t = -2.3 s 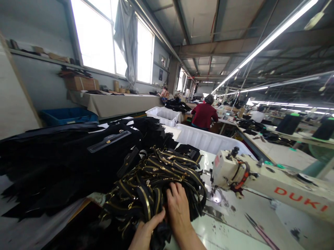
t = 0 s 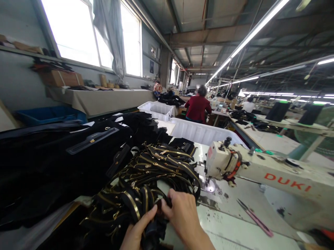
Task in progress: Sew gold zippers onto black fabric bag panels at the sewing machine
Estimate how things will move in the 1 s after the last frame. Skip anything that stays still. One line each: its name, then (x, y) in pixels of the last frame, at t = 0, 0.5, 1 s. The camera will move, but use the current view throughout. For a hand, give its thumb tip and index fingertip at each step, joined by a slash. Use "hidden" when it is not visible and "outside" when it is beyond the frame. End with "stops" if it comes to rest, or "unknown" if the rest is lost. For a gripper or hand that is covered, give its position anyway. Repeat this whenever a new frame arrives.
left hand: (157, 207)/(157, 202) (162, 209)/(163, 207) (159, 205)/(155, 209)
right hand: (164, 198)/(167, 203) (177, 192)/(176, 191) (171, 184)/(169, 186)

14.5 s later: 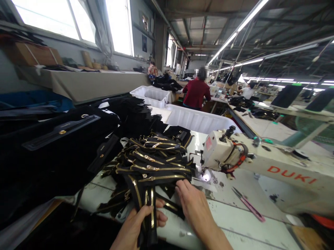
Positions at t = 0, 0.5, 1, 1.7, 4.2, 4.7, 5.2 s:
bundle of black and gold zippers: (144, 198) (146, 197) (140, 203) (139, 205) (133, 201) (132, 199) hidden
left hand: (155, 201)/(161, 205) (167, 202)/(160, 211) (156, 201)/(154, 217) (155, 206)/(155, 205) (150, 210)/(148, 214) (149, 208)/(150, 214) unknown
right hand: (177, 191)/(173, 191) (172, 206)/(166, 205) (178, 223)/(173, 220) (161, 223)/(158, 202) (166, 197)/(161, 182) (170, 193)/(161, 192) (158, 192)/(156, 189)

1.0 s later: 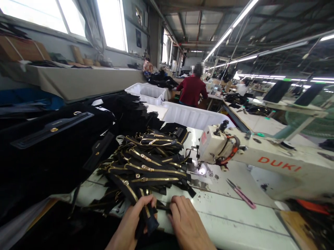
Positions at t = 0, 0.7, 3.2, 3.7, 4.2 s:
bundle of black and gold zippers: (138, 197) (137, 198) (131, 194) (130, 193) hidden
left hand: (154, 193)/(152, 208) (152, 198)/(152, 198) (148, 202)/(146, 205) (147, 200)/(148, 205) unknown
right hand: (175, 213)/(170, 211) (159, 213)/(155, 194) (164, 190)/(159, 176) (167, 186)/(158, 185) (155, 185)/(153, 182)

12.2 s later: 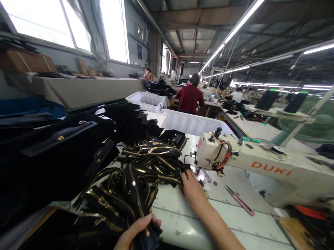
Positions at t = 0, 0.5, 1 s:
right hand: (187, 184)/(181, 178) (171, 211)/(164, 211) (179, 180)/(173, 178)

